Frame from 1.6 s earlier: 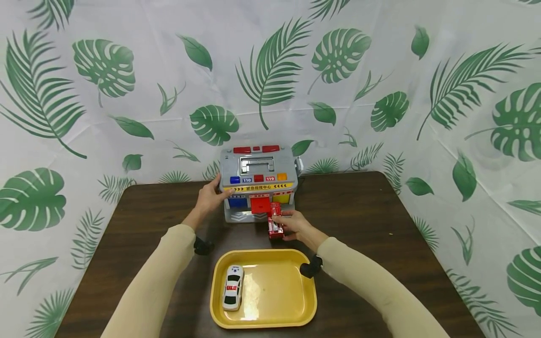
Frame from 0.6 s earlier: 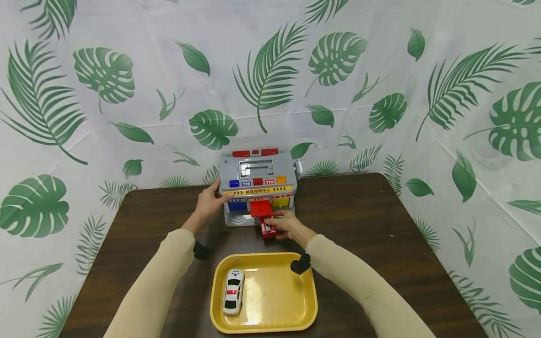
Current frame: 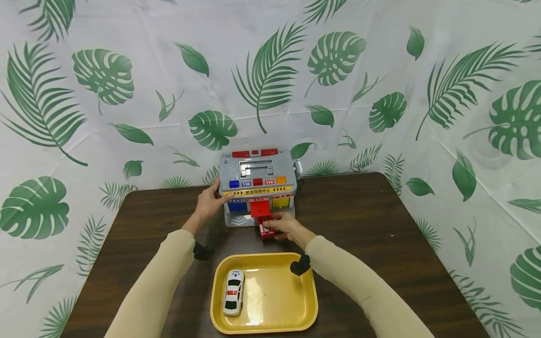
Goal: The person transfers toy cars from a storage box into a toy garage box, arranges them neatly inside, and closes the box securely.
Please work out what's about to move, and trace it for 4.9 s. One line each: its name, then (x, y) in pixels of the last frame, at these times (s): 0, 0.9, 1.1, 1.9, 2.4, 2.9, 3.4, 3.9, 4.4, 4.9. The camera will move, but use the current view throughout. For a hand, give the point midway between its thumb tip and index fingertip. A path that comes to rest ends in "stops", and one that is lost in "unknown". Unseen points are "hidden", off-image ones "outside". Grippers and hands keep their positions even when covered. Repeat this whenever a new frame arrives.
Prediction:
right hand: (270, 219) (271, 218) (270, 218) (269, 220) (267, 220) (267, 217) (267, 216) (266, 210) (268, 209) (279, 207)

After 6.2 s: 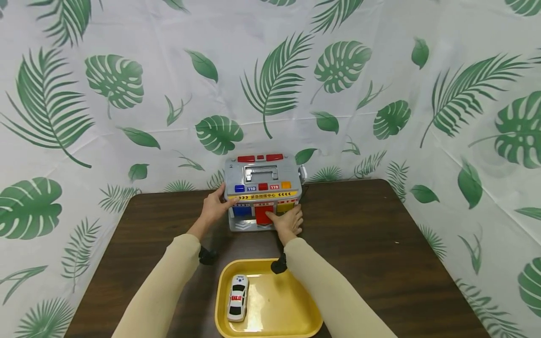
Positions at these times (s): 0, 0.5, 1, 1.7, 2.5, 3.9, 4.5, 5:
right hand: (286, 207) (285, 206) (285, 207) (285, 206) (290, 207) (241, 193) stops

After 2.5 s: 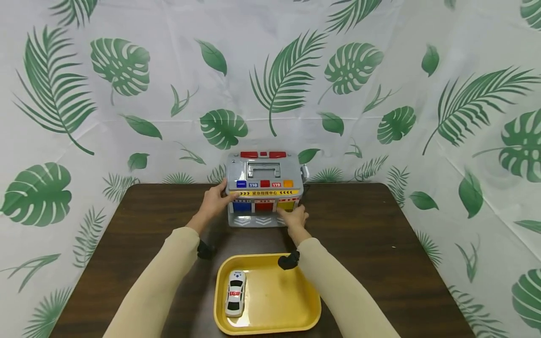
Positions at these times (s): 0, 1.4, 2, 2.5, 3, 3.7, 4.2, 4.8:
right hand: (292, 206) (244, 190) (244, 189) (244, 189) (244, 189) (244, 189) (245, 189) (253, 198)

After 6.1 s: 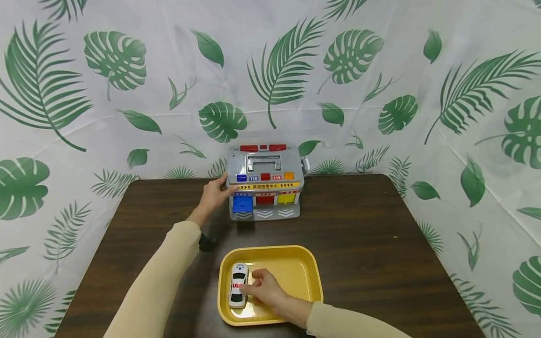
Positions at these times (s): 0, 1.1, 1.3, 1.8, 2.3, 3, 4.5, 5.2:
white toy police car: (238, 285) (236, 286) (236, 285) (234, 285) (241, 264) (266, 221) (252, 219) (246, 219)
right hand: (248, 282) (240, 288) (240, 288) (239, 289) (246, 268) (272, 223) (258, 220) (253, 215)

